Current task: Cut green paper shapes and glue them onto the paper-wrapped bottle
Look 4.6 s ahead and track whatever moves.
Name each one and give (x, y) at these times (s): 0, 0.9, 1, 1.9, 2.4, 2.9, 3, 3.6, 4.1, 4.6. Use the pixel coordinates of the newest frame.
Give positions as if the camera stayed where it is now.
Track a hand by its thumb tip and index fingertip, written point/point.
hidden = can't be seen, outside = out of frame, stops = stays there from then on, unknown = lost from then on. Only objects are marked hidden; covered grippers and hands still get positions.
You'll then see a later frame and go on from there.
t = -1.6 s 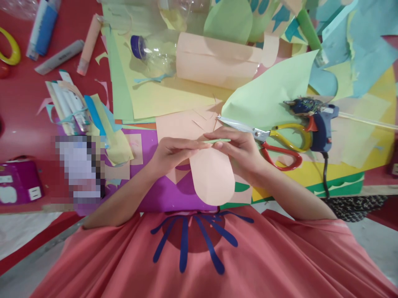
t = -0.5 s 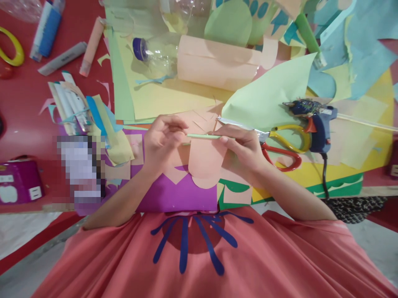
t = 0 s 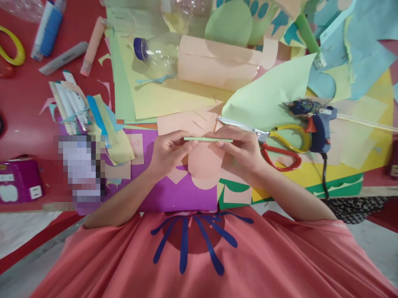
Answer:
rounded peach cutout with green strip: (206, 158) (159, 134) (158, 131) (168, 154) (174, 161) (155, 144) (157, 152) (144, 136) stops
rounded peach cutout with green strip: (204, 177) (204, 166) (203, 166) (208, 155) (206, 155) (180, 138) stops
light green paper sheet: (269, 103) (269, 103) (269, 103) (269, 103) (269, 103) (269, 103) (269, 103) (274, 105) (152, 129) (176, 171)
scissors with red and yellow handles: (264, 137) (264, 137) (264, 137) (264, 137) (264, 137) (259, 134) (259, 134) (268, 137) (265, 141) (271, 143)
blue hot glue gun: (320, 126) (320, 126) (320, 126) (320, 126) (320, 126) (320, 126) (320, 126) (320, 126) (320, 126) (331, 110)
left hand: (201, 142)/(198, 145) (130, 95)/(138, 109) (133, 95)/(135, 101) (172, 133)/(182, 117) (188, 135)/(189, 134) (156, 114)/(159, 112) (168, 116)/(174, 109) (223, 100)/(229, 101) (92, 125)/(77, 112) (142, 149)/(140, 145)
right hand: (213, 143)/(204, 141) (219, 141)/(226, 153) (217, 143)/(229, 156) (218, 134)/(210, 136) (215, 133)/(208, 135) (245, 129)/(240, 126) (247, 134)/(244, 129) (257, 136)/(253, 132) (260, 142)/(257, 137) (312, 128)/(304, 120)

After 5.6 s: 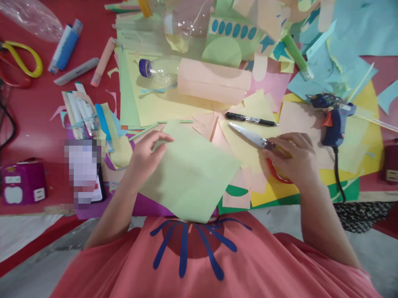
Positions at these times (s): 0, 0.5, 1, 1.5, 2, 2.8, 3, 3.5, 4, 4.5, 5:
light green paper sheet: (188, 172) (211, 153) (215, 156) (209, 163) (216, 135) (210, 156) (209, 160) (205, 166) stops
scissors with red and yellow handles: (269, 145) (281, 137) (284, 139) stops
left hand: (165, 145)/(169, 143) (181, 139)/(185, 126) (176, 164)/(180, 148) (208, 195)/(216, 177) (184, 163)/(174, 132) (185, 126)/(196, 119) (182, 127)/(192, 126) (187, 135)/(197, 133) (200, 167)/(201, 141) stops
right hand: (264, 147)/(263, 144) (266, 143)/(268, 126) (241, 149)/(239, 131) (227, 141)/(219, 128) (254, 144)/(256, 143) (246, 169)/(249, 164) (260, 158)/(259, 151) (218, 152)/(211, 128) (213, 163)/(209, 139) (210, 165)/(209, 139) (209, 164)/(209, 139)

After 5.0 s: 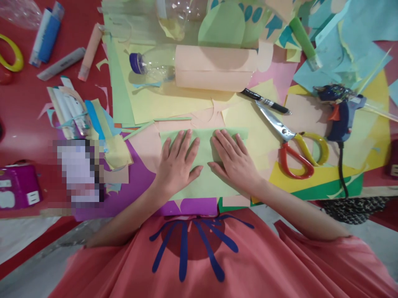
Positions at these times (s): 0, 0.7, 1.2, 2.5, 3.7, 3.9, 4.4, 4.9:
left hand: (198, 164)/(199, 140) (198, 164)/(199, 139) (200, 161)/(202, 138) (201, 162)/(203, 137) (204, 160)/(204, 136) (204, 159)/(205, 137) (186, 160)/(183, 133) (176, 161)/(171, 138)
right hand: (209, 163)/(208, 136) (208, 163)/(209, 134) (208, 158)/(206, 140) (206, 164)/(207, 135) (206, 160)/(200, 144) (207, 155)/(201, 144) (238, 150)/(236, 136) (239, 150)/(232, 135)

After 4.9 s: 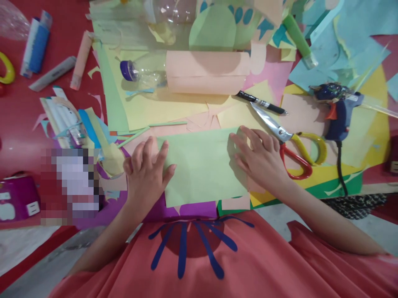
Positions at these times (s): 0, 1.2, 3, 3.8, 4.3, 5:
light green paper sheet: (202, 166) (205, 169) (160, 70) (174, 76) (181, 78) (181, 78)
scissors with red and yellow handles: (284, 136) (284, 136) (270, 178) (249, 177) (245, 175) (243, 175)
left hand: (174, 166)/(169, 143) (187, 153)/(188, 135) (163, 124)/(160, 105) (168, 134)/(170, 123) (167, 134)/(171, 122) (170, 136)/(171, 123)
right hand: (237, 152)/(230, 137) (240, 131)/(229, 134) (280, 209)/(259, 190) (254, 193)/(252, 189) (251, 190)/(243, 186) (247, 192)/(241, 187)

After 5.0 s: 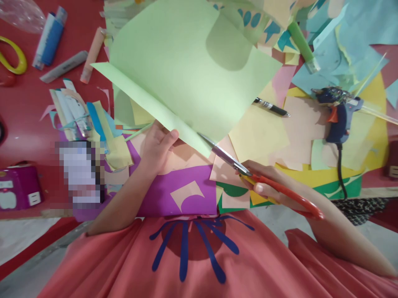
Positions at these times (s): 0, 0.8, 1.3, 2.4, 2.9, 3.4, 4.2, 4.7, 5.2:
light green paper sheet: (188, 74) (191, 79) (200, 89) (202, 81) (213, 91) (214, 91) (217, 94) (217, 97) (218, 105)
scissors with red and yellow handles: (245, 171) (244, 175) (240, 174) (234, 172) (233, 173) (231, 173) (232, 174) (230, 174) (227, 174)
left hand: (175, 131)/(176, 119) (183, 132)/(175, 124) (190, 140)/(185, 124) (192, 141)/(186, 123) (199, 149)/(193, 134) (200, 150)/(191, 133) (183, 136)/(186, 123) (189, 140)/(185, 122) (194, 144)/(190, 126)
right hand: (249, 187)/(243, 184) (253, 195)/(239, 185) (256, 196)/(228, 185) (245, 194)/(229, 182) unknown

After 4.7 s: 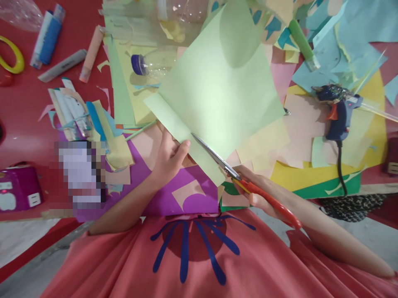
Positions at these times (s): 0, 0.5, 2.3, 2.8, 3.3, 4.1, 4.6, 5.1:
light green paper sheet: (218, 95) (219, 104) (228, 114) (228, 116) (228, 119) (229, 123) (233, 132) (233, 132)
scissors with red and yellow handles: (231, 172) (229, 172) (228, 172) (227, 172) (226, 172) (224, 172) (222, 171) (219, 168)
right hand: (243, 199)/(237, 191) (237, 194)/(224, 187) (244, 192)/(230, 190) unknown

